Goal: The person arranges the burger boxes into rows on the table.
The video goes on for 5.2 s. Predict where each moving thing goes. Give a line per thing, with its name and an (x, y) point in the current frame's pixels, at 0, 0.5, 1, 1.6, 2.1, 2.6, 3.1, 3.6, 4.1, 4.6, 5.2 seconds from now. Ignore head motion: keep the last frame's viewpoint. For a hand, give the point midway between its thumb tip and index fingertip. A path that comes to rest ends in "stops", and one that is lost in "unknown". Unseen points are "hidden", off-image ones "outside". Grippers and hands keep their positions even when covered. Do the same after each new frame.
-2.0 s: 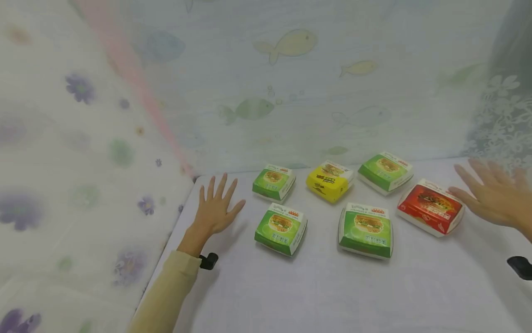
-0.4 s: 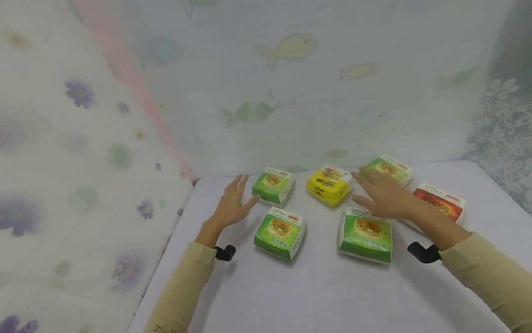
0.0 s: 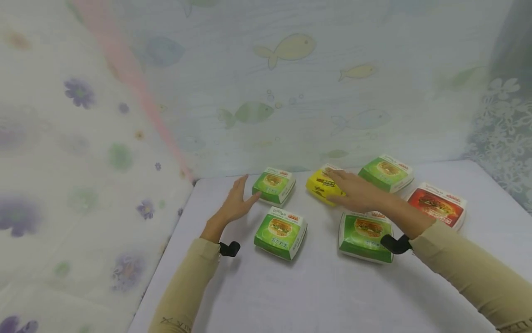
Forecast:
right hand: (324, 185) (296, 178) (288, 175) (289, 187) (287, 184) (289, 190) (289, 194) (288, 189) (286, 183) (290, 183) (288, 191)

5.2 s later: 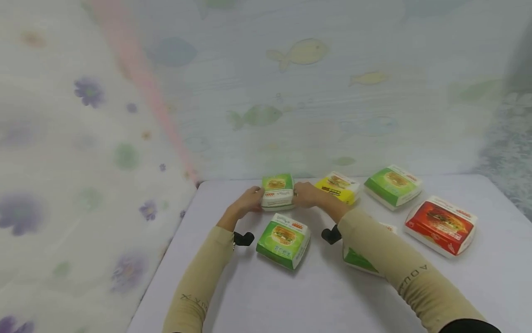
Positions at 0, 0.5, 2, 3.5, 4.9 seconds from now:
left hand: (261, 189) (262, 188) (259, 220) (259, 231) (255, 228)
right hand: (293, 197) (290, 198) (303, 222) (299, 239) (302, 235)

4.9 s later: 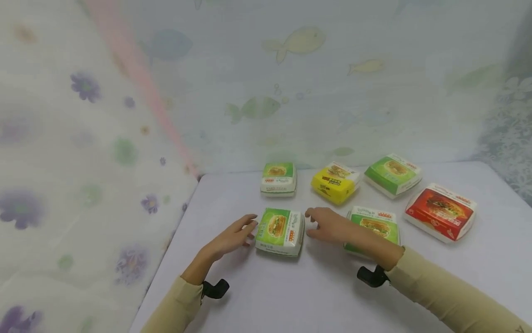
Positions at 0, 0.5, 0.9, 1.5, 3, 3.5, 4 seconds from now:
green burger box: (280, 231) (280, 232) (281, 232) (280, 232) (269, 223) stops
left hand: (256, 220) (259, 224) (254, 227) (260, 218) (252, 214) (250, 214) (245, 210)
right hand: (303, 226) (300, 226) (299, 223) (303, 237) (284, 235) (284, 234) (295, 228)

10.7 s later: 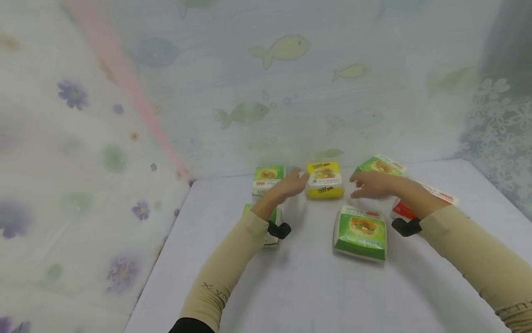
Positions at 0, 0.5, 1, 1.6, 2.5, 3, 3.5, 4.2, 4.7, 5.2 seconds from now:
green burger box: (361, 233) (361, 233) (361, 233) (361, 233) (357, 236) (353, 236) (351, 238) (349, 239) (349, 235) (338, 230)
left hand: (301, 171) (317, 198) (331, 228) (336, 229) (330, 223) (326, 222) (330, 237) (324, 236) (323, 226) (314, 220)
right hand: (347, 188) (371, 206) (376, 223) (373, 226) (380, 242) (379, 230) (367, 232) (367, 233) (370, 239) (354, 239)

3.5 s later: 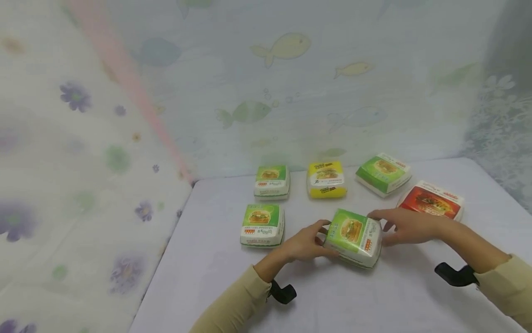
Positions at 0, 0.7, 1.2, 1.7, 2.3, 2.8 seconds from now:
green burger box: (354, 238) (352, 239) (352, 235) (340, 230) (332, 226) (335, 228)
left hand: (332, 237) (326, 236) (325, 226) (316, 220) unknown
right hand: (370, 231) (370, 232) (374, 238) (357, 239) (347, 238) (356, 236)

